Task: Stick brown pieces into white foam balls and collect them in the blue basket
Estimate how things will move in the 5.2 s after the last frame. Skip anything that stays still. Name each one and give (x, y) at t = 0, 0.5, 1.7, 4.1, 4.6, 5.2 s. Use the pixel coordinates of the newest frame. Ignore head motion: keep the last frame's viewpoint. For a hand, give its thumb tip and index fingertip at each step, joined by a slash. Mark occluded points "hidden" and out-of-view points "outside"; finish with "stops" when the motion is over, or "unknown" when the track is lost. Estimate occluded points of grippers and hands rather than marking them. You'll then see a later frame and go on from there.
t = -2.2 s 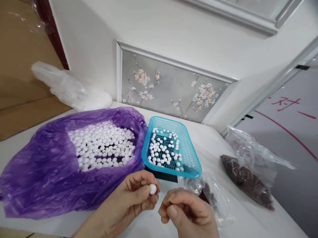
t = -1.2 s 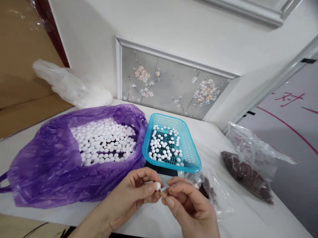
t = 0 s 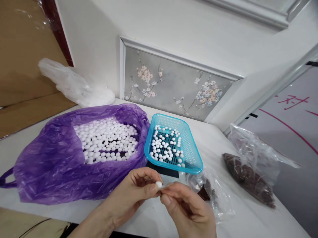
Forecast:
white foam ball: hidden hidden hidden hidden (137, 144) (160, 169)
left hand: (160, 188)/(159, 184) (161, 189)/(160, 184) (164, 197)/(159, 190) (118, 149)/(125, 149) (137, 147)/(137, 145) (160, 167)/(164, 171)
right hand: (162, 197)/(167, 192) (168, 193)/(168, 190) (165, 188)/(168, 184) unknown

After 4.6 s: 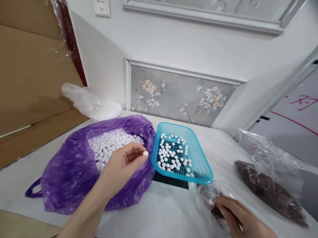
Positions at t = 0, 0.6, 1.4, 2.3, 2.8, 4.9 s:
white foam ball: (146, 154) (168, 178) (171, 188) (174, 192) (173, 193) hidden
small brown stem piece: hidden (188, 198) (175, 190) (177, 190) (177, 189) hidden
left hand: (146, 156)/(145, 155) (168, 176)/(172, 181) (172, 184)/(173, 187) (176, 190)/(176, 192) (176, 192)/(175, 192) (124, 161)/(130, 163)

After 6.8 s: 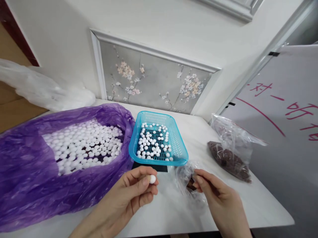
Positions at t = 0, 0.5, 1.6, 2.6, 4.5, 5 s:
white foam ball: (153, 179) (155, 184) (145, 187) (146, 194) hidden hidden
small brown stem piece: (194, 174) (175, 187) (143, 196) hidden hidden hidden
left hand: (153, 178)/(154, 175) (157, 183)/(157, 181) (145, 187)/(146, 184) (147, 195)/(147, 191) (86, 171)/(90, 177) (99, 161)/(96, 163)
right hand: (198, 177)/(194, 173) (180, 184)/(176, 187) (145, 193)/(152, 185) (144, 202)/(152, 181) unknown

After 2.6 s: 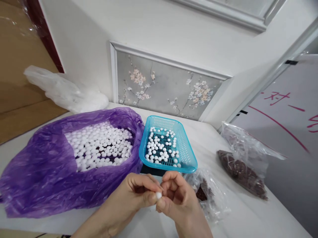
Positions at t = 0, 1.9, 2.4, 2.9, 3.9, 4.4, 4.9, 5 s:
white foam ball: hidden hidden (112, 158) (138, 184) (150, 186) (152, 189) stops
small brown stem piece: hidden hidden hidden (160, 199) (159, 206) (159, 200) (156, 195) (157, 195)
left hand: (160, 196)/(160, 193) (101, 169)/(104, 174) (115, 160)/(112, 161) (142, 191)/(140, 187) (149, 183)/(150, 182) (152, 187)/(153, 186) (154, 188)/(155, 188) (154, 189)/(154, 188)

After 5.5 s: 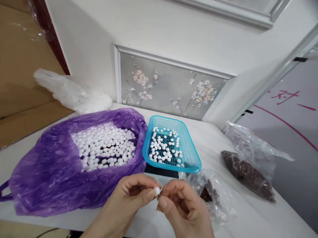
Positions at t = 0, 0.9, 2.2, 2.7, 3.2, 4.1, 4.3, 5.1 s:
white foam ball: hidden hidden hidden (150, 179) (159, 188) (159, 190) (158, 191) (158, 197)
small brown stem piece: hidden hidden hidden hidden (170, 195) (162, 199) stops
left hand: (159, 189)/(157, 189) (161, 195)/(161, 196) (109, 164)/(116, 163) (150, 179)/(150, 175) (161, 188)/(162, 184) (158, 189)/(159, 187) (159, 190)/(159, 187) (162, 196)/(161, 195)

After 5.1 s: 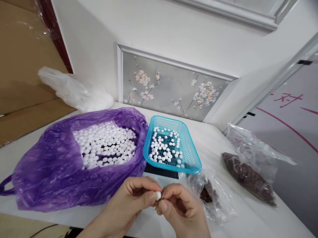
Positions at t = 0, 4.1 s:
left hand: (162, 195)/(161, 194) outside

